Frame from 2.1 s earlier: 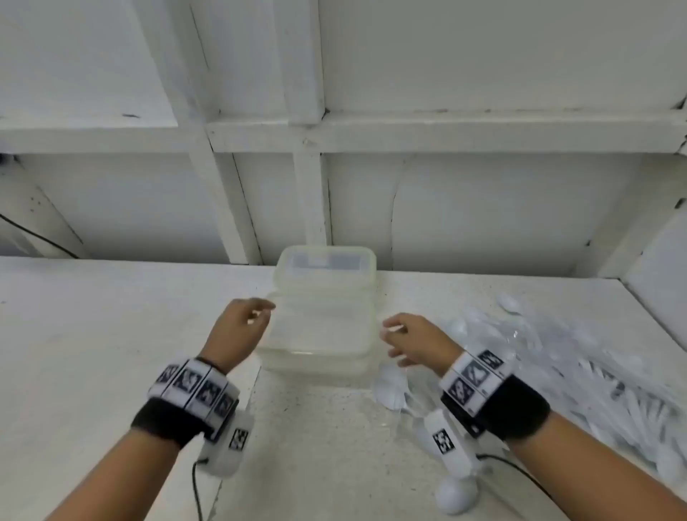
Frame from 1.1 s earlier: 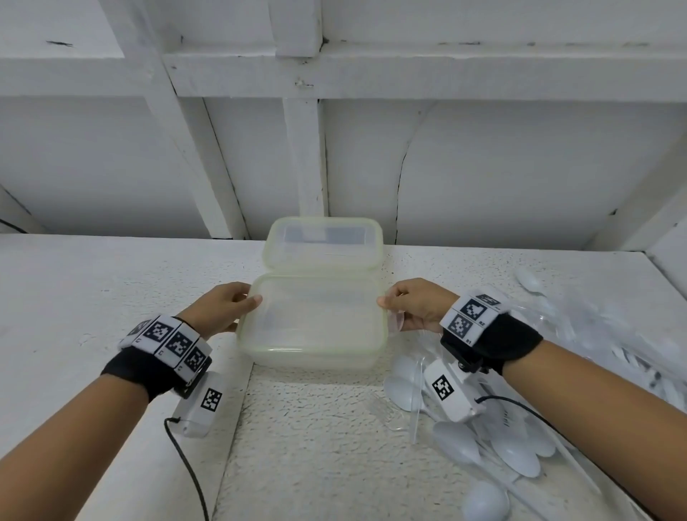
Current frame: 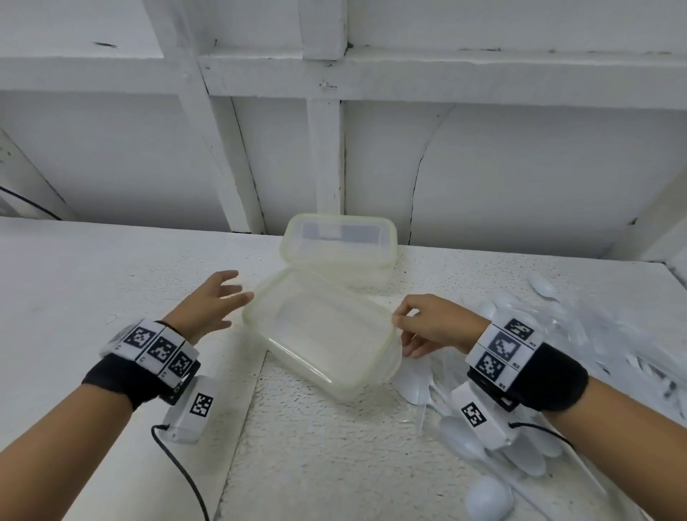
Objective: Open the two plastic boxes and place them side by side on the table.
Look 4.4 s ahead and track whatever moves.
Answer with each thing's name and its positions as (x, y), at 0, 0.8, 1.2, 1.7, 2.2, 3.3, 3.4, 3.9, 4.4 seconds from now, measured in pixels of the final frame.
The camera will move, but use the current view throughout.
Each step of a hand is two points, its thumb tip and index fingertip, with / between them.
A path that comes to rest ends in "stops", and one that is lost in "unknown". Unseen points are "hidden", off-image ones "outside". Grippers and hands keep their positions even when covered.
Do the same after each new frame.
large clear plastic box: (320, 342) (319, 351) (320, 350) (323, 357) (297, 319) (322, 334) (321, 338) (326, 345) (326, 345)
large green-rimmed lid: (321, 328) (319, 334) (319, 334) (339, 276) (374, 288) (326, 362) stops
left hand: (252, 291)/(241, 277) (277, 348)/(286, 339) (280, 347)/(284, 341) (292, 249)/(305, 260) (234, 282)/(233, 294) (267, 290)/(272, 304) (261, 303)/(265, 314) (252, 273)/(257, 284) (288, 231)/(291, 242)
right hand: (392, 318)/(393, 322) (352, 309)/(353, 322) (350, 311)/(364, 313) (365, 282)/(348, 249) (404, 270)/(393, 248) (374, 298)/(377, 309) (370, 295)/(372, 305) (405, 259)/(398, 267) (391, 240)/(391, 243)

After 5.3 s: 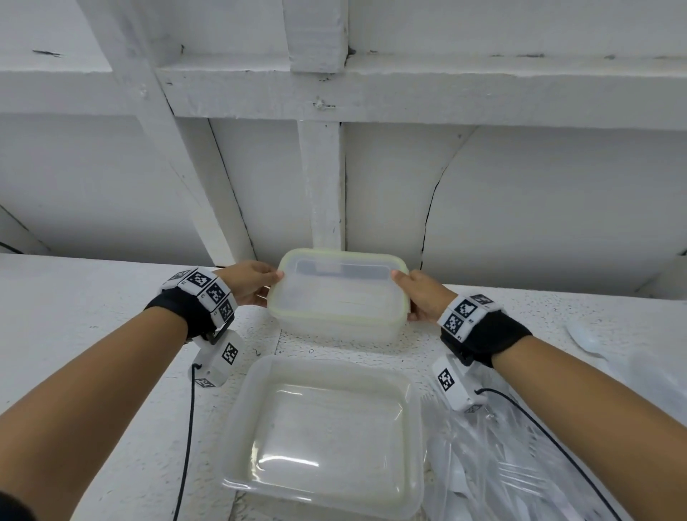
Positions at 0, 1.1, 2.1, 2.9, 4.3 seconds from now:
small green-rimmed lid: (339, 286) (339, 288) (333, 302) stops
left hand: (282, 275)/(286, 283) (290, 250)/(277, 275) (287, 318)/(291, 337) (288, 320)/(297, 342) (276, 300)/(272, 308)
right hand: (390, 270)/(391, 286) (395, 267)/(408, 268) (386, 289)/(395, 309) (387, 289)/(399, 300) (357, 268)/(368, 273)

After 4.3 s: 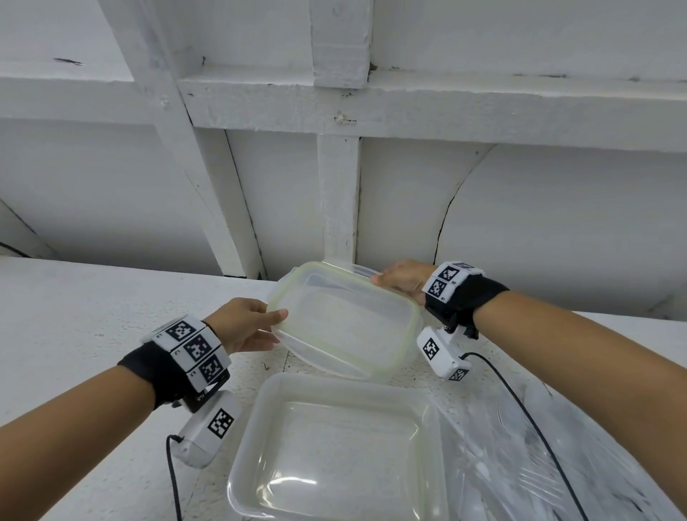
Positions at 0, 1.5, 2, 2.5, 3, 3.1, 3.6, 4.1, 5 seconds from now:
large clear plastic box: (339, 451) (339, 451) (339, 451) (339, 451) (339, 451) (339, 451) (337, 450) (330, 447) (353, 482)
small clear plastic box: (346, 328) (321, 295) (352, 316) (356, 318) (348, 313) stops
small green-rimmed lid: (345, 318) (410, 322) (353, 333) stops
left hand: (287, 313)/(282, 321) (257, 281)/(255, 290) (286, 297)/(284, 307) (293, 285)/(297, 306) (283, 288)/(287, 307) (278, 288)/(281, 307) (270, 399)/(267, 428) (263, 397)/(256, 423) (264, 396)/(261, 387)
right hand: (368, 281)/(378, 286) (430, 261)/(421, 266) (420, 271)/(412, 288) (418, 301)/(419, 307) (414, 296)/(410, 304) (420, 297)/(416, 303) (445, 429)/(437, 427) (430, 434)/(424, 431) outside

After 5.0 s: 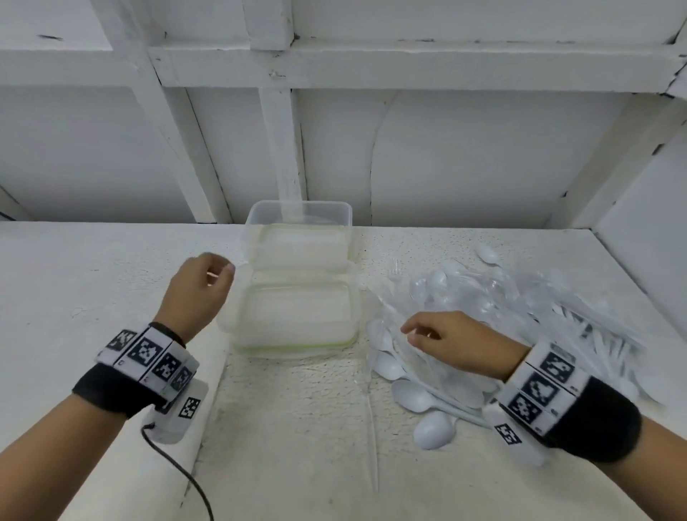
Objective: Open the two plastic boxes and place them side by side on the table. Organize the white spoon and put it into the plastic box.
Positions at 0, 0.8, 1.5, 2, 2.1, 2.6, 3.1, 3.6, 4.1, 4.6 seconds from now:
white plastic spoon: (416, 397) (414, 401) (357, 344) (320, 339) (326, 342) (373, 359) (393, 337) (381, 335) (374, 344) (394, 327)
bunch of white plastic spoons: (435, 431) (441, 446) (462, 418) (398, 364) (391, 364) (438, 338) (487, 332) (473, 375) (483, 350) (559, 272)
left hand: (231, 264)/(230, 265) (403, 392)/(386, 378) (341, 328)/(343, 326) (326, 316)/(328, 326) (340, 335)/(338, 339) (384, 374)/(375, 380) (408, 355)/(395, 365) (385, 352)/(382, 357) (376, 353)/(383, 346) (390, 343)/(399, 338)
right hand: (406, 334)/(396, 328) (459, 442)/(445, 433) (453, 399)/(462, 412) (402, 380)/(410, 365) (407, 377)/(408, 365) (450, 344)/(457, 359) (471, 348)/(480, 368) (464, 388)/(497, 400) (496, 356)/(500, 346) (540, 272)/(547, 283)

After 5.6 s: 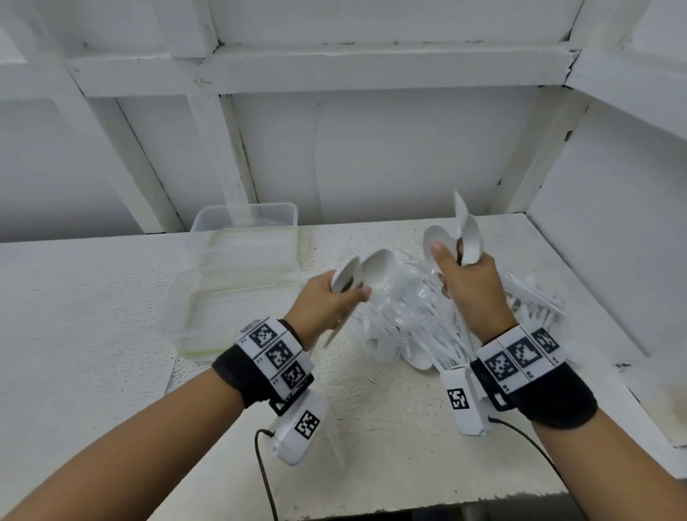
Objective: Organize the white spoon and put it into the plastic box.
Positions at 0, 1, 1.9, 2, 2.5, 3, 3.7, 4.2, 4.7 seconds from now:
bunch of white plastic spoons: (458, 238) (336, 301) (320, 308) (322, 310) (313, 314) (321, 314) (264, 260) (216, 308) (214, 324)
left hand: (370, 290)/(365, 292) (328, 266)/(363, 278) (308, 258)/(340, 280) (310, 260)/(345, 282) (306, 262)/(329, 287) (316, 261)/(341, 281) (236, 240)/(267, 265) (179, 283)/(177, 298) (179, 276)/(180, 305)
right hand: (435, 239)/(448, 263) (323, 269)/(340, 273) (342, 283)/(339, 289) (337, 286)/(336, 300) (327, 291)/(346, 273) (328, 280)/(316, 287) (290, 273)/(280, 253) (246, 304)/(237, 299) (245, 325)/(237, 319)

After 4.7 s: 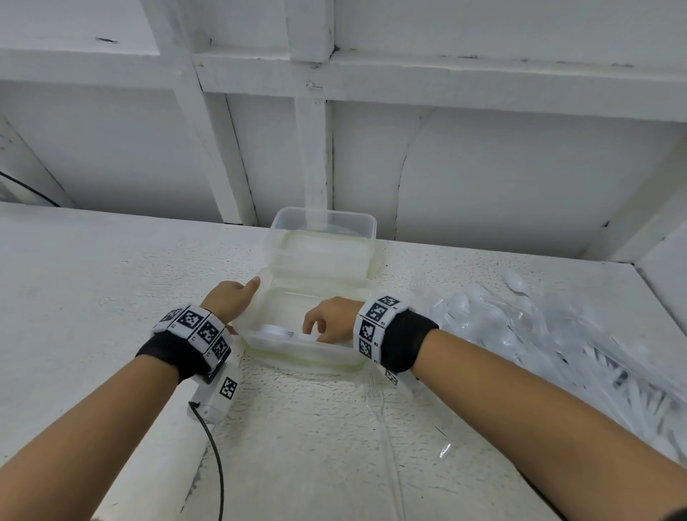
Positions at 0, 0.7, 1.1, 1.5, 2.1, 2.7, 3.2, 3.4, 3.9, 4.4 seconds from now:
bunch of white plastic spoons: (288, 334) (301, 342) stops
white plastic spoon: hidden hidden (504, 418) (505, 423) (496, 381) (445, 320) (505, 424) (497, 429) (496, 353) (400, 290)
white plastic spoon: hidden hidden hidden hidden hidden (490, 408) (615, 349) (632, 357) (566, 349) (426, 302)
pair of white plastic spoons: hidden hidden hidden hidden hidden hidden hidden hidden (514, 433) (493, 437)
left hand: (257, 276)/(252, 304) (269, 255)/(271, 253) (475, 377)/(476, 377) (457, 444)/(477, 434) (509, 390)/(492, 379) (451, 329)/(457, 316) (495, 419)/(492, 412) (479, 413)/(468, 410) (505, 377)/(495, 368) (423, 276)/(428, 284)
right hand: (314, 339)/(305, 329) (349, 319)/(340, 302) (538, 415)/(521, 389) (574, 457)/(560, 443) (516, 428)/(508, 414) (516, 468)/(519, 452) (656, 324)/(647, 340) (636, 331)/(640, 340) (543, 363)/(548, 322) (505, 433)/(488, 424)

